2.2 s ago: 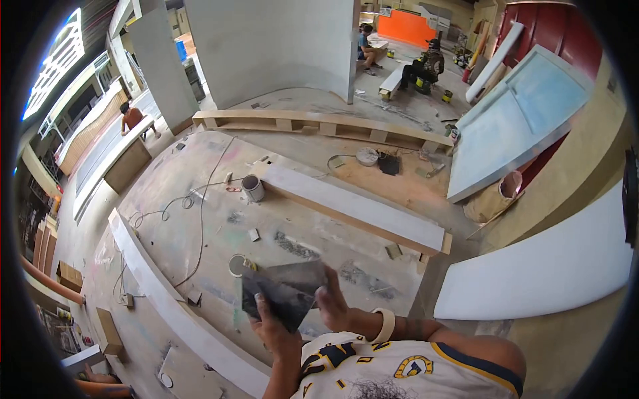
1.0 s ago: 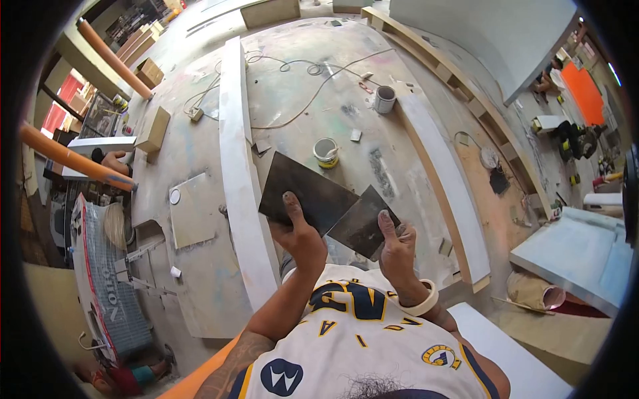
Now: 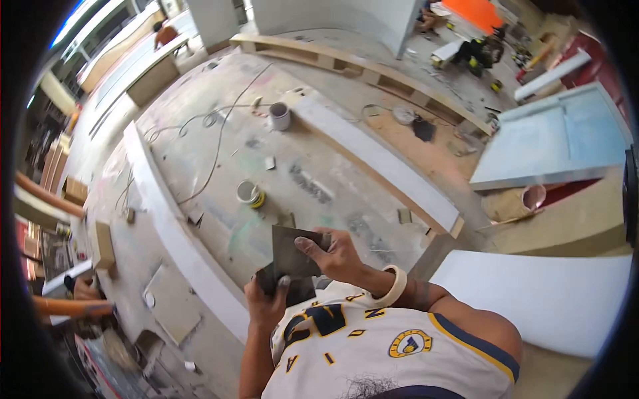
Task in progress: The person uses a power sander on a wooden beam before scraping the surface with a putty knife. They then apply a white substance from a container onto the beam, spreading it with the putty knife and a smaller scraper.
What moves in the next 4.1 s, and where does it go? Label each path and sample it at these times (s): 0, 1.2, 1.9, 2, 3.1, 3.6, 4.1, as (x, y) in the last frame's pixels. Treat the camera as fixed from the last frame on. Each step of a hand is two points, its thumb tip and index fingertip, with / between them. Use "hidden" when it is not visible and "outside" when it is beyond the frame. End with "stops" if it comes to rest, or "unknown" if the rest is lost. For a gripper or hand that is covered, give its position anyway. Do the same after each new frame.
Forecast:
large metal scraper blade: (280, 283) (232, 306) (226, 323) (216, 314) (262, 266) (296, 312) (341, 378)
small metal scraper blade: (297, 250) (323, 235) (326, 246) (319, 237) (270, 206) (268, 232) (305, 282)
yellow and black putty can: (251, 195) (251, 195) (251, 195) (251, 195) (251, 194) (249, 230) (285, 288)
wooden stirring stick: (255, 192) (255, 192) (255, 192) (255, 192) (258, 191) (255, 223) (287, 279)
left hand: (280, 277)/(275, 271) (231, 302)/(237, 300) (218, 320)/(218, 327) (209, 312)/(208, 318) (255, 269)/(260, 267) (286, 315)/(289, 311) (332, 383)/(332, 380)
right hand: (303, 237)/(301, 238) (325, 232)/(315, 233) (325, 241)/(335, 242) (319, 226)/(327, 226) (260, 197)/(262, 201) (260, 226)/(261, 230) (295, 281)/(304, 279)

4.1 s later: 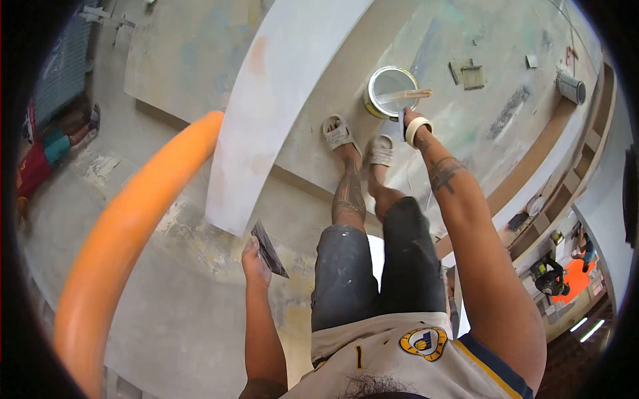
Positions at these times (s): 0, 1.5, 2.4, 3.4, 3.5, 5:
large metal scraper blade: (270, 251) (343, 230) (375, 133) (385, 159) (391, 174) (249, 280)
small metal scraper blade: (403, 124) (394, 155) (425, 259) (419, 198) (416, 191) (256, 293)
yellow and black putty can: (390, 93) (385, 117) stops
wooden stirring stick: (407, 96) (392, 125) (414, 184) (405, 135) stops
left hand: (253, 240)/(257, 236) (328, 228)/(337, 219) (368, 133)/(374, 133) (380, 167)/(381, 159) (388, 183)/(393, 168) (239, 277)/(252, 269)
right hand: (404, 108)/(405, 118) (393, 130)/(398, 137) (433, 225)/(433, 211) (420, 185)/(417, 173) (426, 186)/(419, 174) (273, 301)/(256, 304)

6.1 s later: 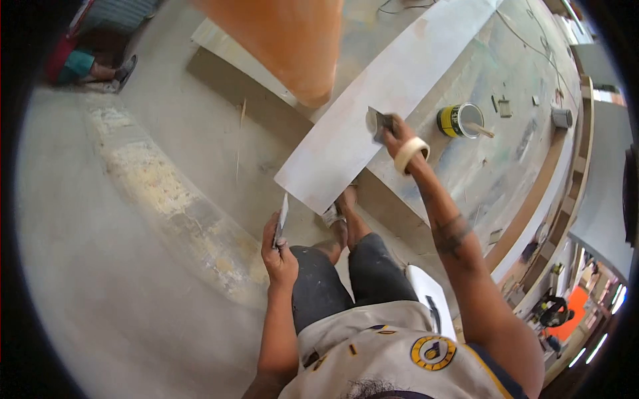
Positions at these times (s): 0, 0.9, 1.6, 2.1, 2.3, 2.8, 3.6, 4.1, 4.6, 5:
large metal scraper blade: (282, 219) (237, 213) (232, 207) (225, 208) (222, 209) (218, 212) (217, 217) (228, 219) (255, 223) (276, 223)
small metal scraper blade: (379, 123) (354, 105) (348, 106) (332, 122) (324, 130) (308, 149) (277, 188) (313, 161) (379, 111) (398, 95)
left hand: (282, 232)/(281, 215) (230, 227)/(237, 221) (224, 220)/(233, 217) (217, 220)/(227, 217) (215, 219)/(224, 217) (212, 222)/(221, 228) (208, 226)/(218, 226) (220, 228)/(228, 227) (246, 232)/(255, 232) (267, 235)/(276, 238)
right hand: (382, 129)/(381, 120) (364, 105)/(362, 101) (356, 111)/(350, 104) (340, 130)/(335, 122) (333, 137)/(328, 130) (316, 158)/(311, 149) (282, 200)/(277, 185) (325, 173)/(309, 155) (384, 125)/(376, 110) (403, 99)/(395, 89)

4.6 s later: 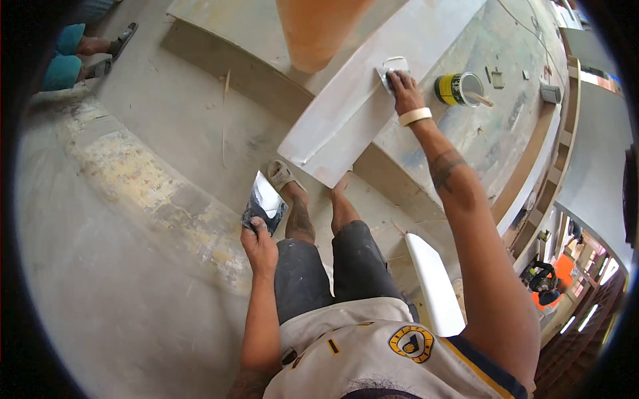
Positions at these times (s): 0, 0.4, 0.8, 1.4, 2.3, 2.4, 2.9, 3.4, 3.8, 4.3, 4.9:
large metal scraper blade: (265, 204) (292, 202) (277, 209) (246, 217) (268, 215) (276, 214) (305, 207) (307, 212) (291, 217) (256, 233) (271, 227)
small metal scraper blade: (391, 75) (410, 59) (374, 79) (317, 143) (386, 75) (393, 60) (408, 60) (388, 67) (361, 110) (319, 165) (296, 211)
left hand: (256, 216)/(264, 214) (284, 217)/(293, 219) (267, 222)/(276, 224) (236, 229)/(244, 238) (259, 225)/(268, 229) (267, 225)/(275, 228) (295, 221)/(304, 221) (294, 225)/(305, 223) (281, 230)/(292, 231) (247, 243)/(257, 248) (259, 228)/(270, 227)
right hand: (397, 89)/(389, 73) (416, 64)/(406, 54) (387, 89)/(378, 77) (329, 155)/(320, 139) (396, 85)/(382, 71) (404, 70)/(390, 55) (421, 72)/(411, 59) (402, 74)/(391, 66) (373, 121)/(366, 107) (331, 177)/(320, 160) (321, 224)/(301, 210)

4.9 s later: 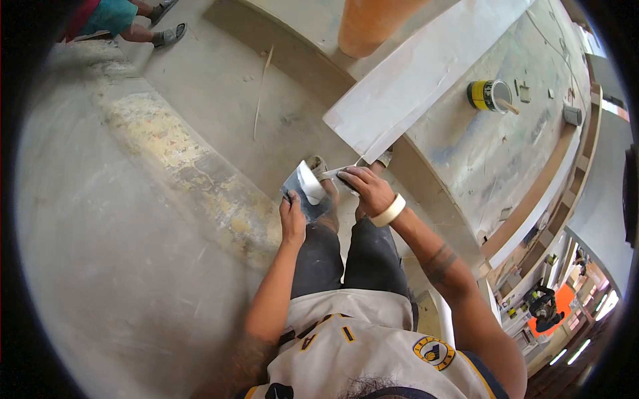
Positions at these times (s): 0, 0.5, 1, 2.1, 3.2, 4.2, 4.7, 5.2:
large metal scraper blade: (307, 192) (384, 161) (389, 151) (319, 198) (335, 191) (313, 176) (306, 183) (304, 192)
small metal scraper blade: (337, 175) (414, 167) (464, 55) (368, 172) (419, 104) (374, 181) (373, 146) (359, 153)
left hand: (294, 190)/(305, 192) (372, 141)/(388, 139) (363, 135)/(376, 125) (298, 190)/(314, 182) (322, 177)/(332, 174) (293, 168)/(307, 166) (285, 162)/(303, 154) (281, 175)/(298, 167)
right hand: (360, 192)/(344, 173) (419, 188)/(418, 170) (470, 67)/(463, 51) (372, 183)/(368, 173) (423, 119)/(418, 99) (378, 201)/(372, 179) (384, 157)/(371, 138) (367, 162)/(362, 147)

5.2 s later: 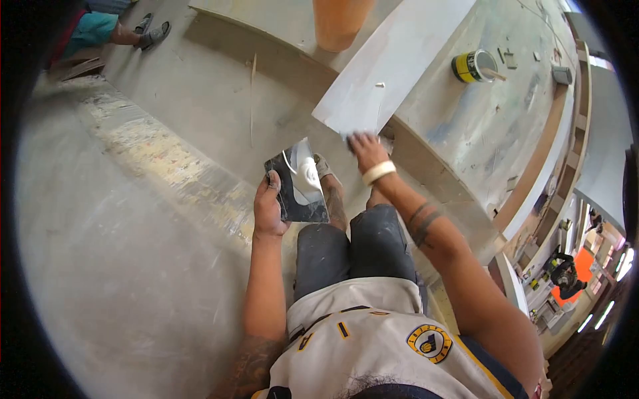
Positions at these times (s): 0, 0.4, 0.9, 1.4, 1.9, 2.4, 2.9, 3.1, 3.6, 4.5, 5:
large metal scraper blade: (298, 184) (300, 188) (304, 188) (333, 177) (313, 176) (319, 185) (316, 184) (313, 184) (313, 184) (346, 170) (371, 176)
small metal scraper blade: (350, 142) (390, 91) (358, 143) (347, 199) (422, 58) (378, 98) (370, 143) (409, 84) (359, 90) (390, 132) (422, 46)
left hand: (273, 171)/(289, 162) (278, 176)/(295, 166) (285, 177)/(302, 169) (321, 164)/(342, 161) (288, 160)/(306, 152) (295, 171)/(315, 162) (294, 168)/(312, 159) (291, 171)/(308, 163) (289, 172)/(306, 164) (326, 153)/(345, 143) (350, 161)/(364, 150)
right hand: (359, 149)/(352, 136) (397, 105)/(388, 90) (368, 155)/(361, 142) (359, 216)/(348, 208) (427, 72)/(417, 55) (385, 112)/(380, 94) (379, 154)/(373, 137) (410, 98)/(407, 82) (363, 106)/(363, 93) (403, 150)/(392, 130) (427, 58)/(424, 46)

